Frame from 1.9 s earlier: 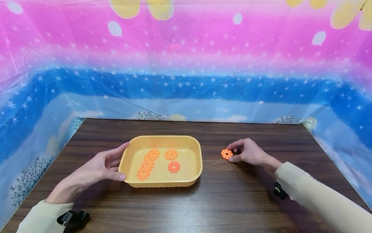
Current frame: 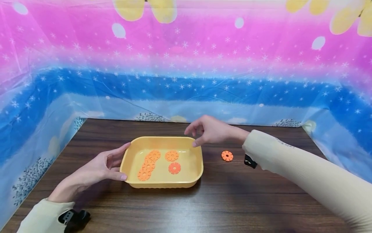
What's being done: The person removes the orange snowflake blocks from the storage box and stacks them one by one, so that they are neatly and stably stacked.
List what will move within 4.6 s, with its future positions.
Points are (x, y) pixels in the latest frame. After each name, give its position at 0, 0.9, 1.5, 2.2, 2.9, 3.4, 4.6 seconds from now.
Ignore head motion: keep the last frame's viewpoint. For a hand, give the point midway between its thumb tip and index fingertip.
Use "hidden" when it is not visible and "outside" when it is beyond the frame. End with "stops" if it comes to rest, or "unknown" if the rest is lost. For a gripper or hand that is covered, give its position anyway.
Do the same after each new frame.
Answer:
orange snowflake block: (144, 175) (144, 175) (144, 175) (144, 175) (145, 169) (145, 167) (147, 158)
right hand: (185, 140) (144, 158) (144, 167) (144, 170) (144, 166) (144, 165) (146, 155)

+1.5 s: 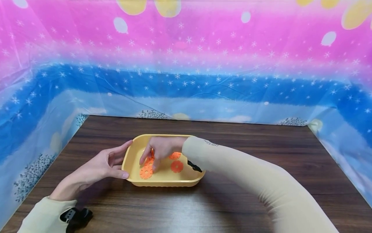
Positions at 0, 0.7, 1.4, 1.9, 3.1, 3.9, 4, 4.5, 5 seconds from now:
orange snowflake block: (146, 173) (146, 173) (148, 167) (147, 166) (150, 157) (167, 150) (169, 149) (182, 144) (189, 142)
right hand: (146, 165) (146, 169) (146, 164) (146, 164) (148, 153) (166, 147) (168, 147) (179, 143) (186, 142)

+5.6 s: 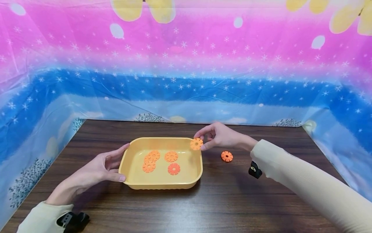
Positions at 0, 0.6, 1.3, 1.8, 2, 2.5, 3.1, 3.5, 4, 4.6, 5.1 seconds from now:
orange snowflake block: (196, 144) (206, 146) (217, 150) (225, 153) (227, 154) stops
right hand: (194, 143) (203, 145) (214, 149) (221, 152) (223, 152) stops

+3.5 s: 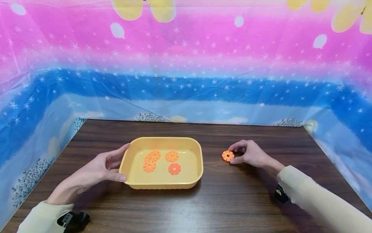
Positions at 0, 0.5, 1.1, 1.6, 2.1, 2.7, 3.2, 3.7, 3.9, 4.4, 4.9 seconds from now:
right hand: (224, 154) (224, 154) (224, 154) (224, 154) (224, 154) (225, 151) (222, 145) (214, 143) (211, 142) (197, 141) (181, 146)

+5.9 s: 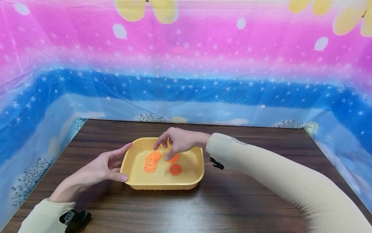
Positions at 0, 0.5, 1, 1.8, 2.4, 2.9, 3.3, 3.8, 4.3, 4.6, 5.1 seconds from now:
right hand: (158, 153) (150, 157) (148, 159) (148, 163) (146, 165) stops

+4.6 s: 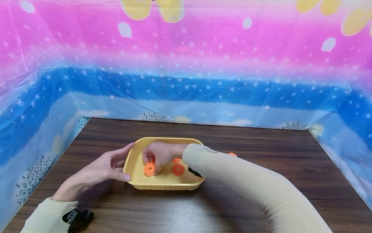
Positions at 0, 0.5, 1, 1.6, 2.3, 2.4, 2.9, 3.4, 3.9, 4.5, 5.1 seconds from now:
orange snowflake block: (150, 169) (149, 167) (147, 166) (146, 162) (151, 157) (153, 157) (164, 153) (175, 149) (188, 146) (205, 146) (224, 151)
right hand: (149, 167) (148, 166) (145, 163) (144, 159) (149, 154) (151, 154) (162, 151) (172, 147) (185, 145) (202, 144) (220, 149)

